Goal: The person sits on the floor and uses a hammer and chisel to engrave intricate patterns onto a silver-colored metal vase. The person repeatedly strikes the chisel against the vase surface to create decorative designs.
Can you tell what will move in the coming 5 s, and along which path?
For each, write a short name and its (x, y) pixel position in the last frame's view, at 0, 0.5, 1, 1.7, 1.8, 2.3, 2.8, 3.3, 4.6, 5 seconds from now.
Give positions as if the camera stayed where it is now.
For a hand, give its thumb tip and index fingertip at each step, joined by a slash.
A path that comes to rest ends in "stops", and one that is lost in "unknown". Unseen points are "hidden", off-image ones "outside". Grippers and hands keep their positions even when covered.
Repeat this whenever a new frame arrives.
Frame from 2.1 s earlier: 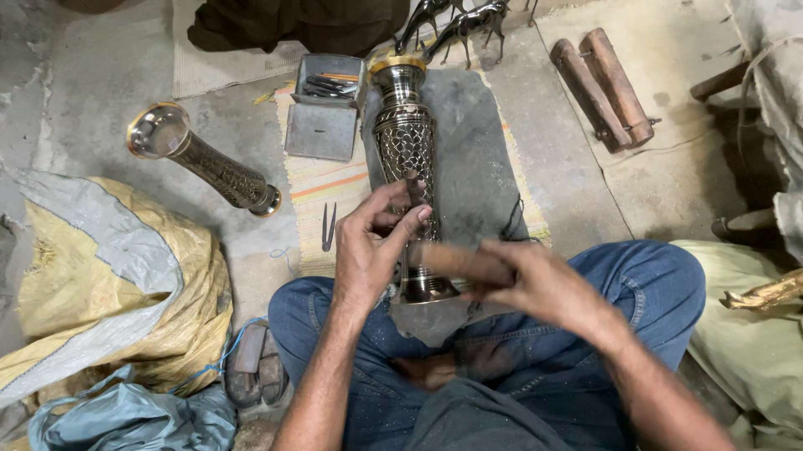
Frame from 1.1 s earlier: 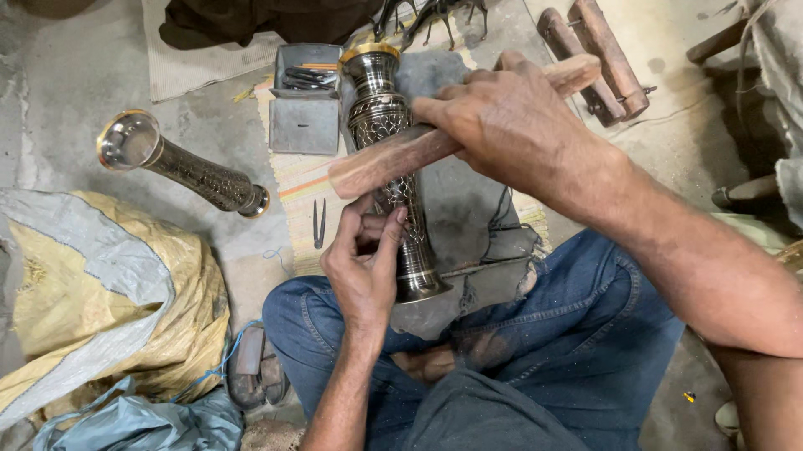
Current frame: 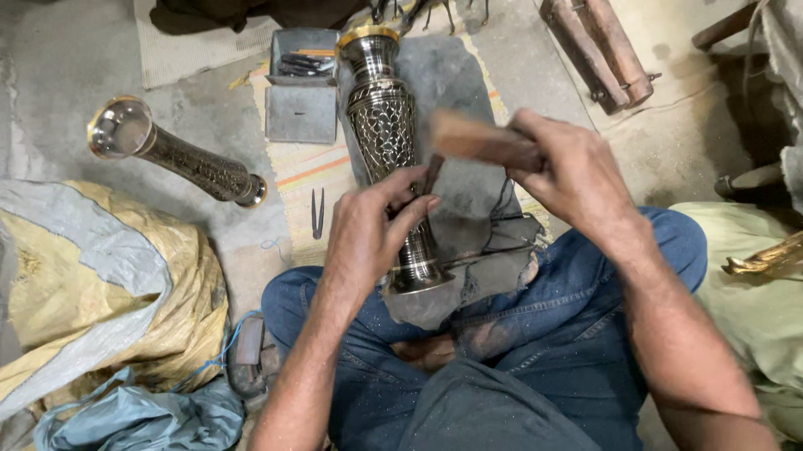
wooden mallet stick: (508, 148) (522, 174) (490, 134) (405, 133) (450, 118) (457, 274) (460, 267) (480, 237) (481, 106) (511, 149)
small metal chisel: (427, 185) (406, 188) (410, 192) (372, 216) (376, 219) (316, 223) (335, 210) (358, 186) (386, 179) (424, 176)
left hand: (433, 204)/(423, 170) (415, 204)/(407, 171) (421, 204)/(407, 172) (387, 217)/(367, 219) (389, 218)/(369, 216) (327, 216)/(309, 218) (346, 206)/(335, 207) (371, 189)/(357, 182) (405, 181)/(386, 163) (433, 191)/(425, 157)
right hand: (506, 160)/(509, 134) (506, 191)/(520, 169) (490, 144)/(491, 119) (419, 127)/(381, 100) (436, 129)/(400, 117) (459, 288)/(457, 254) (459, 286)/(461, 255) (472, 277)/(469, 227) (467, 117)/(467, 89) (500, 162)/(515, 138)

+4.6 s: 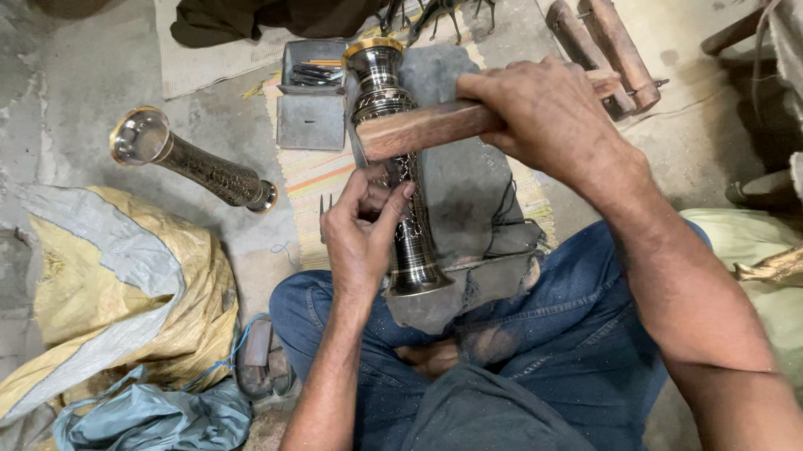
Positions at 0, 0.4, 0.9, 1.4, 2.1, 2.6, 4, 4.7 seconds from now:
wooden mallet stick: (483, 114) (515, 156) (543, 176) (478, 136) (429, 113) (507, 188) (509, 170) (519, 202)
small metal chisel: (390, 185) (427, 183) (450, 197) (399, 182) (377, 194) (439, 208) (435, 203) (450, 223)
left hand: (409, 187)/(391, 170) (436, 197)/(428, 164) (448, 212)/(456, 184) (408, 191)/(395, 163) (396, 196)/(373, 185) (443, 225)/(442, 189) (439, 226)/(429, 196) (450, 238)/(451, 208)
right hand: (470, 125)/(470, 98) (503, 169)/(518, 145) (511, 198)/(526, 177) (476, 148)/(486, 124) (436, 124)/(425, 91) (504, 209)/(505, 164) (504, 198)/(508, 168) (520, 219)/(527, 196)

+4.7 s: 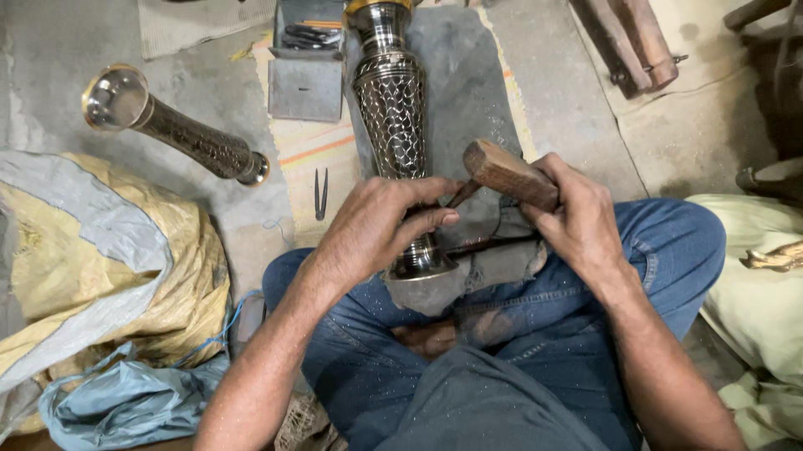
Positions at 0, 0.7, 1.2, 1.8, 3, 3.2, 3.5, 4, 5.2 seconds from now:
wooden mallet stick: (524, 182) (529, 146) (485, 134) (532, 181) (472, 115) (494, 122) (520, 169) (472, 280) (528, 130)
small metal chisel: (454, 203) (442, 187) (413, 185) (445, 205) (407, 186) (421, 190) (429, 207) (353, 170) (434, 180)
left hand: (455, 219)/(456, 186) (445, 209)/(439, 171) (421, 198)/(411, 169) (442, 228)/(450, 191) (414, 200)/(407, 172) (420, 209)/(416, 175) (427, 219)/(437, 189) (364, 178)/(359, 152) (436, 204)/(430, 169)
right hand: (525, 199)/(534, 175) (514, 173)/(532, 151) (491, 150)/(489, 115) (526, 194)/(539, 164) (478, 134)/(485, 104) (500, 151)/(506, 122) (537, 172)/(540, 148) (488, 289)/(470, 248) (513, 163)/(538, 146)

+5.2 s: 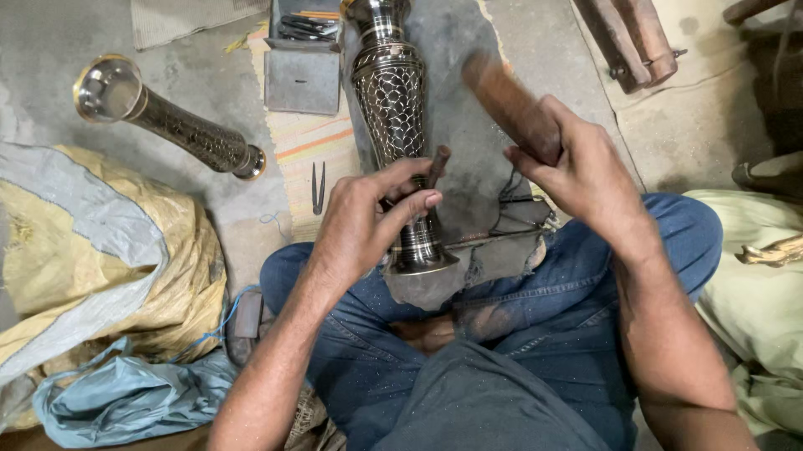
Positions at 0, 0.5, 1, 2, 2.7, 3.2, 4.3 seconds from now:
wooden mallet stick: (527, 125) (500, 139) (536, 169) (505, 124) (540, 156) (476, 248) (532, 162)
small metal chisel: (433, 175) (424, 186) (447, 196) (425, 177) (437, 197) (373, 177) (447, 186)
left hand: (435, 200)/(429, 164) (426, 203)/(419, 175) (441, 220)/(448, 185) (424, 199)/(420, 169) (433, 221)/(439, 183) (382, 188)/(379, 167) (442, 210)/(444, 172)
right hand: (512, 159)/(537, 142) (503, 161)/(504, 117) (536, 196)/(550, 160) (510, 156)/(508, 113) (535, 174)/(547, 141) (481, 269)/(475, 217) (539, 175)/(549, 151)

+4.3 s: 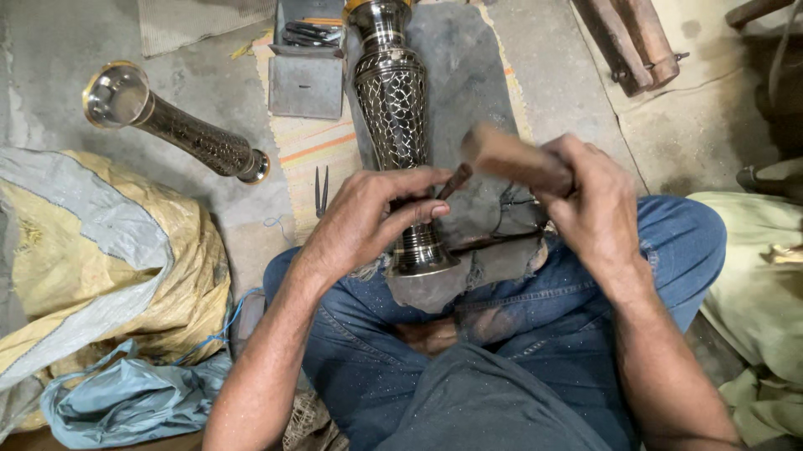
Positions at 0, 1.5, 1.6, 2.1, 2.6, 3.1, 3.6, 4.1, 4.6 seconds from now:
wooden mallet stick: (533, 165) (527, 164) (520, 171) (533, 137) (487, 124) (496, 146) (507, 187) (466, 269) (522, 175)
small metal chisel: (448, 189) (442, 194) (442, 198) (431, 188) (410, 189) (421, 199) (410, 223) (352, 207) (427, 181)
engraved silver metal vase: (398, 129) (398, 129) (398, 129) (398, 129) (398, 129) (398, 129) (398, 129) (400, 146) (400, 130)
left hand: (444, 213)/(445, 175) (437, 220)/(440, 184) (437, 219)/(438, 182) (430, 212)/(440, 176) (415, 203)/(415, 170) (421, 215)/(425, 182) (403, 228)/(405, 200) (358, 204)/(352, 184) (428, 202)/(426, 169)
right hand: (540, 178)/(550, 154) (532, 186)/(545, 156) (533, 191)/(540, 158) (525, 165)/(541, 130) (489, 128)/(491, 108) (509, 162)/(512, 129) (514, 188)/(512, 169) (472, 287)/(473, 248) (530, 205)/(531, 153)

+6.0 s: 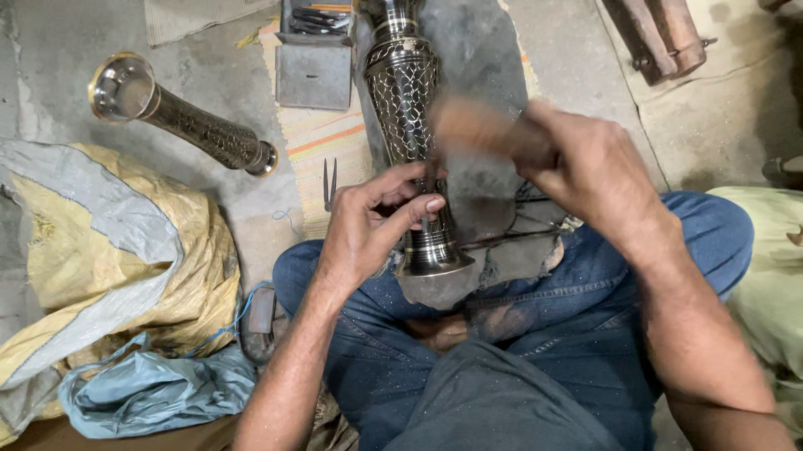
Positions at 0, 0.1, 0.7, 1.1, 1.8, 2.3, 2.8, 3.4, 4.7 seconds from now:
wooden mallet stick: (517, 138) (529, 151) (544, 152) (529, 133) (504, 128) (480, 284) (544, 157) (517, 142) (542, 150)
small metal chisel: (430, 184) (441, 185) (434, 178) (438, 179) (427, 193) (359, 167) (442, 169) (432, 177) (429, 178)
left hand: (435, 202)/(428, 168) (439, 209)/(438, 175) (434, 203)/(438, 162) (435, 204)/(444, 173) (429, 208)/(432, 171) (376, 177)/(371, 149) (444, 194)/(440, 156) (435, 196)/(428, 162) (428, 202)/(435, 162)
right hand: (524, 165)/(531, 132) (528, 165)/(539, 140) (538, 168)/(546, 131) (533, 156)/(545, 125) (506, 139)/(510, 108) (492, 295)/(474, 250) (537, 203)/(555, 161) (525, 157)/(529, 123) (532, 171)/(543, 127)

